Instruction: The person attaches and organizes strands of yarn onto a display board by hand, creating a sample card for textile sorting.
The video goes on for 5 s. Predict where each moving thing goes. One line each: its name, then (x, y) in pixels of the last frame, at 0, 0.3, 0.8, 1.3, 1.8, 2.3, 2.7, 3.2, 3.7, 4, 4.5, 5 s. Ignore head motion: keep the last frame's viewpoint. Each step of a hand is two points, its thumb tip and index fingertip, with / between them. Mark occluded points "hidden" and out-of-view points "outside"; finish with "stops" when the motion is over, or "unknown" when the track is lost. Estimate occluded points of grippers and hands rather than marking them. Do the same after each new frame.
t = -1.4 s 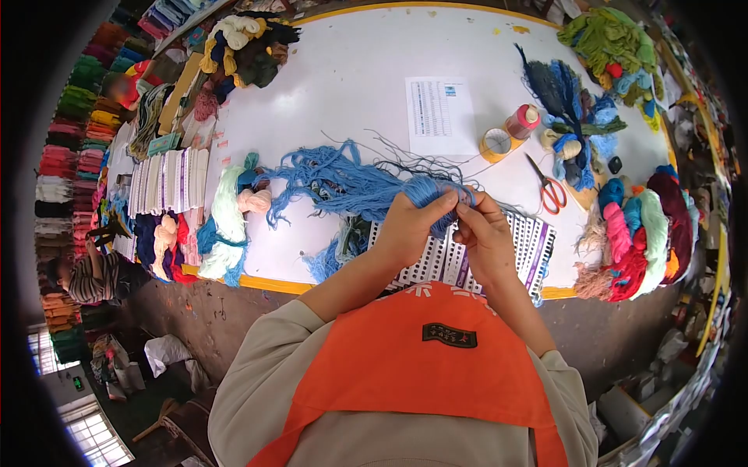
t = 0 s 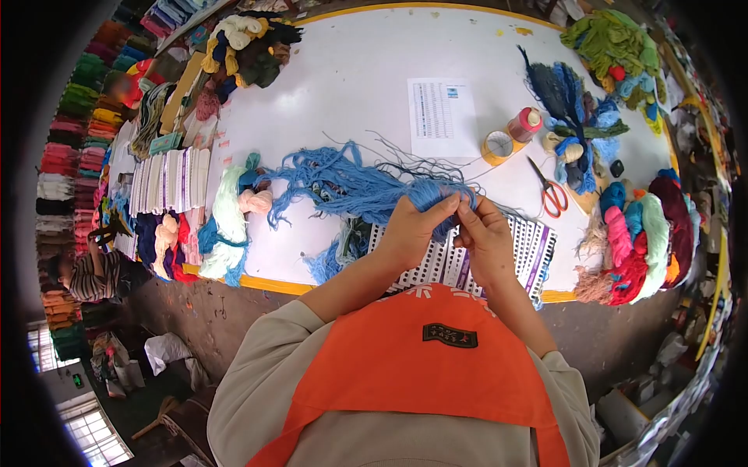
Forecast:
large bundle of blue yarn: (356, 189) (357, 189) (359, 188) (357, 187) (358, 188) (358, 188) (358, 188) (357, 188) (357, 189) (357, 189) (358, 189) (377, 191)
left hand: (453, 198)/(464, 198) (452, 197)/(462, 198) (451, 196)/(461, 197) (445, 188)/(456, 193) (443, 190)/(454, 194) (448, 196)/(460, 198) (445, 193)/(457, 194) (447, 192)/(461, 193) (452, 194)/(470, 198) (441, 186)/(461, 194) (449, 192)/(465, 198) (285, 149)/(292, 152)
right hand: (465, 203)/(459, 209) (464, 203)/(460, 209) (461, 203)/(456, 203) (458, 199)/(454, 202) (455, 204)/(451, 203) (454, 212)/(446, 208) (471, 203)/(459, 206) (465, 204)/(459, 205) (460, 206)/(456, 204) (468, 202)/(464, 204) (465, 205)/(459, 206) (607, 266)/(601, 265)

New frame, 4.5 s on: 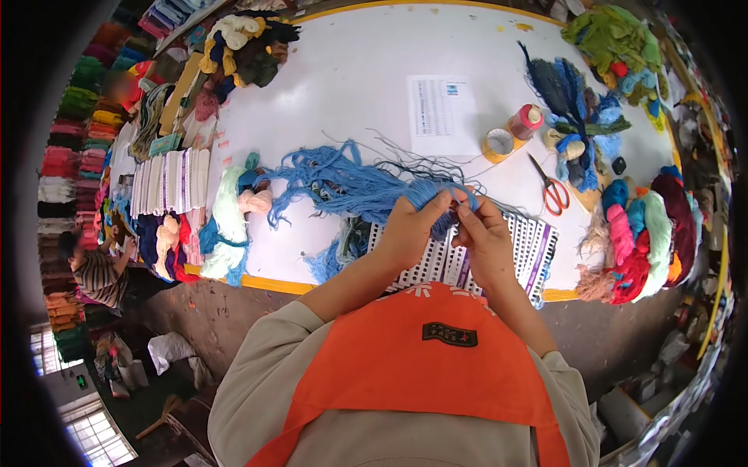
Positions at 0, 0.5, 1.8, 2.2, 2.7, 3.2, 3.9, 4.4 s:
large bundle of blue yarn: (356, 189) (377, 190) (357, 190) stops
thin bunch of blue yarn strands: hidden (552, 252) (582, 292) (528, 247) (536, 248) (539, 251) (449, 204) (399, 156)
left hand: (446, 193)/(463, 200) (283, 150)/(290, 152) (339, 172)/(344, 172) (456, 206)/(452, 213) (468, 208)/(467, 212) (461, 198)/(458, 206) (462, 210)/(458, 209) (335, 115)/(345, 124)
right hand: (463, 206)/(456, 208) (608, 266)/(603, 265) (605, 268)/(603, 265) (474, 206)/(474, 207) (471, 207)/(469, 202) (473, 205)/(470, 203) (471, 209)/(469, 205) (469, 204)/(469, 209)

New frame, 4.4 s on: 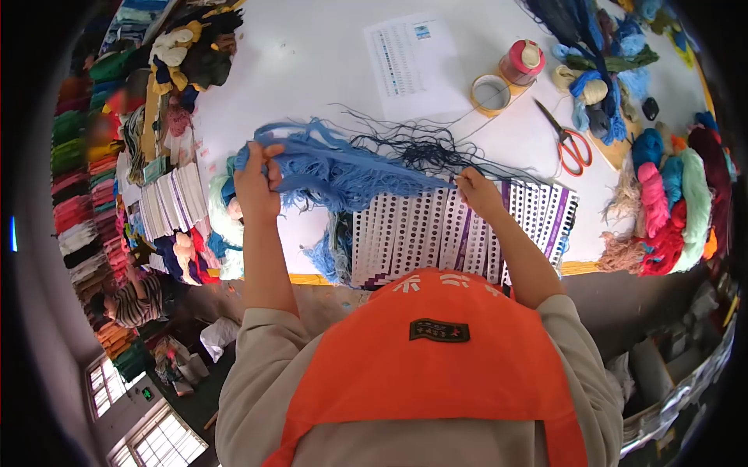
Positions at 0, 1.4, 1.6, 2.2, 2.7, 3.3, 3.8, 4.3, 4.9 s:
left hand: (251, 142)/(269, 143) (369, 279)/(428, 285) (377, 298)/(435, 274) (364, 289)/(424, 263) (372, 287)/(416, 281) (393, 283)/(411, 274) (382, 267)/(413, 266) (388, 265)/(411, 262) (388, 262)/(409, 258)
right hand: (459, 179)/(461, 185) (449, 292)/(440, 291) (419, 294)/(418, 285) (412, 298)/(412, 293) (415, 291)/(415, 284) (429, 275)/(422, 271) (406, 275)/(402, 260) (408, 271)/(405, 251) (404, 269)/(401, 254)

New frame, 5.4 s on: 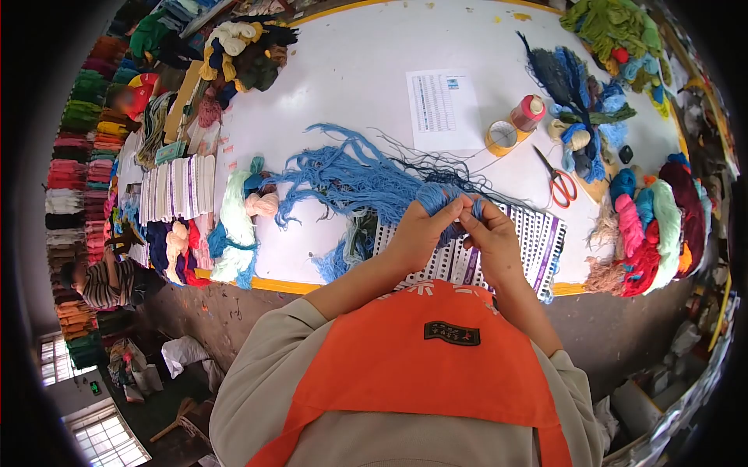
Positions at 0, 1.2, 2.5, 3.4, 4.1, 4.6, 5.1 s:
right hand: (464, 212)/(459, 204) (468, 210)/(460, 201) (468, 212)/(460, 203) (469, 215)/(457, 211) (468, 224)/(463, 215) (480, 224)/(473, 223) (478, 222)/(471, 221)

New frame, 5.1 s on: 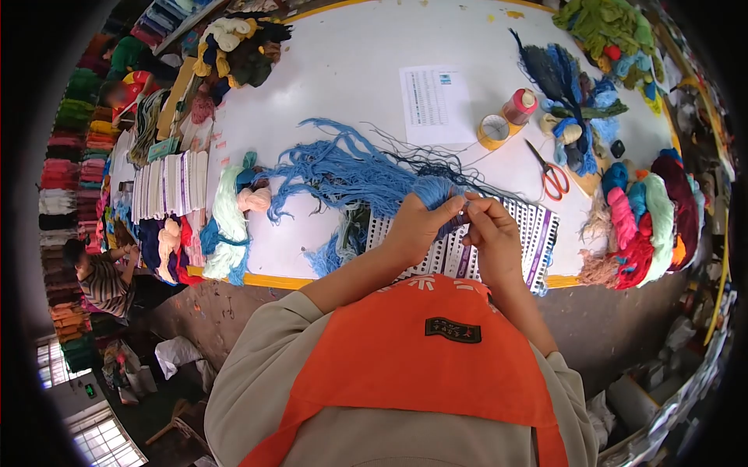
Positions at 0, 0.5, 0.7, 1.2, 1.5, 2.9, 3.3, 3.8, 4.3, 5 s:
left hand: (461, 200)/(463, 205) (460, 199)/(469, 198) (463, 202)/(470, 201) (467, 204)/(470, 205) (467, 205)/(469, 204) (462, 206)/(467, 208) (461, 198)/(470, 206) (461, 200)/(475, 202) (445, 188)/(464, 201) (448, 190)/(468, 192)

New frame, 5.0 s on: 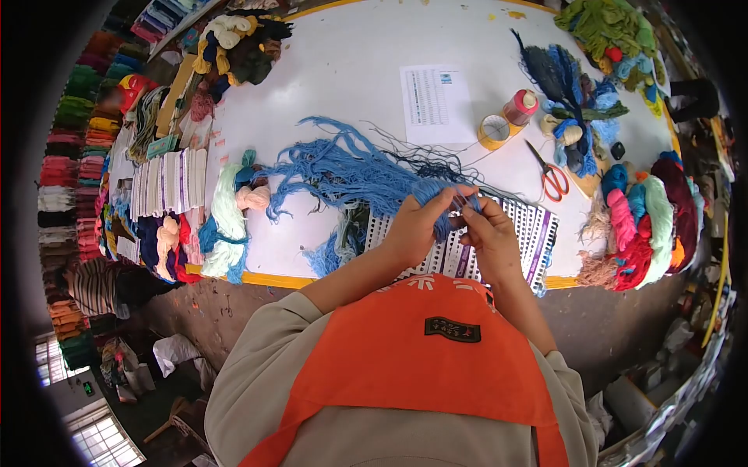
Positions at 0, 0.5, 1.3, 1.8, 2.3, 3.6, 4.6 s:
large bundle of blue yarn: (354, 175) (354, 175) (358, 175) (347, 179) (351, 190) (300, 196) (365, 158)
thin bunch of blue yarn strands: hidden hidden hidden hidden (476, 263) (585, 293) (533, 222)
left hand: (448, 191)/(469, 193) (454, 193)/(470, 201) (461, 204)/(470, 199) (450, 208)/(453, 209) (459, 249)/(483, 244) (191, 153)/(195, 144) (467, 196)/(467, 200)
right hand: (468, 208)/(464, 210) (466, 207)/(462, 207) (465, 213)/(458, 208) (479, 222)/(473, 219) (485, 266)/(480, 277) (651, 288)/(644, 291) (476, 194)/(477, 193)

